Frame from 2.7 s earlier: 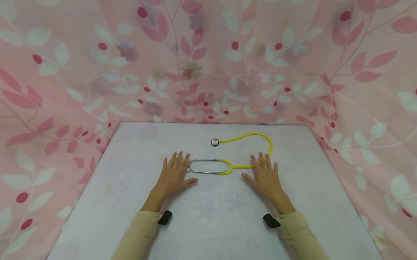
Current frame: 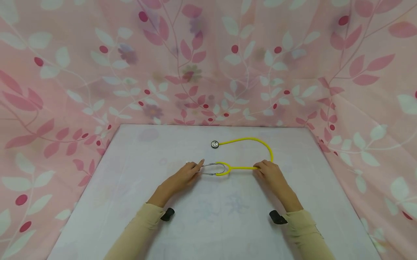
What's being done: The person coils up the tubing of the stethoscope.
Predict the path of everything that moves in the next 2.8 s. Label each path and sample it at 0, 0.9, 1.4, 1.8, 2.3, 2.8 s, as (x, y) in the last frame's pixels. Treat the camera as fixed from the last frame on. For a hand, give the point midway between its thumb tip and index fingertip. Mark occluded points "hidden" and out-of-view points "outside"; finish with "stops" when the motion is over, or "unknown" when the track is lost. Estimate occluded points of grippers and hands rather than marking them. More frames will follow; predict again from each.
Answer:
yellow stethoscope: (230, 168) (237, 172) (235, 172) (234, 170) (226, 160) (224, 162)
left hand: (200, 169) (214, 175) (219, 174) (218, 172) (211, 165) (208, 164)
right hand: (253, 170) (228, 160) (223, 167) (220, 169) (219, 181) (217, 190)

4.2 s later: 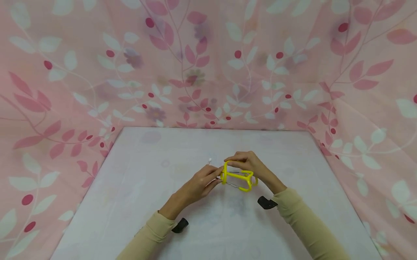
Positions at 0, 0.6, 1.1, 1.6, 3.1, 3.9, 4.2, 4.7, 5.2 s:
yellow stethoscope: (233, 176) (227, 168) (218, 163) (218, 163) (222, 176) (222, 172) (217, 165) (209, 161) (210, 165)
left hand: (221, 177) (216, 169) (207, 164) (206, 164) (213, 177) (212, 173) (208, 166) (200, 162) (201, 164)
right hand: (226, 165) (217, 176) (215, 183) (218, 188) (225, 163) (219, 174) (214, 179) (213, 189) (216, 189)

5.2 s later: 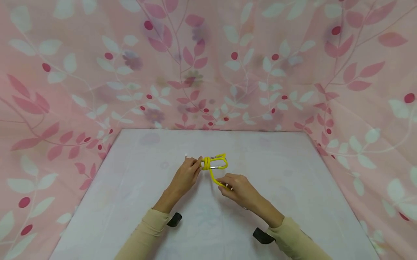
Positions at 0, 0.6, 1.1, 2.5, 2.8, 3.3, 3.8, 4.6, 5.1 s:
yellow stethoscope: (210, 163) (213, 170) (221, 174) (220, 170) (217, 164) (213, 163) (215, 165) (215, 169) (216, 171)
left hand: (201, 163) (204, 170) (211, 175) (211, 170) (207, 166) (204, 163) (205, 166) (206, 170) (207, 171)
right hand: (216, 186) (219, 167) (228, 160) (222, 174) (218, 178) (216, 185) (219, 187) (221, 181) (220, 180)

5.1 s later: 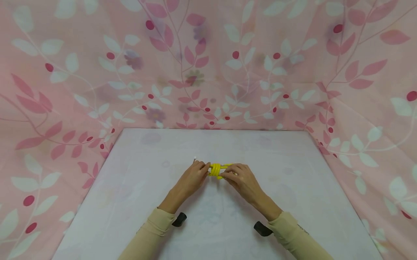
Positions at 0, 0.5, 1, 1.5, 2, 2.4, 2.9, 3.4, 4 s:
yellow stethoscope: (217, 170) (218, 170) (218, 171) (220, 173) (221, 172) (217, 167) (218, 167) (221, 165) (224, 160)
right hand: (221, 179) (223, 178) (224, 177) (227, 179) (230, 177) (226, 176) (227, 169) (229, 169) (232, 164)

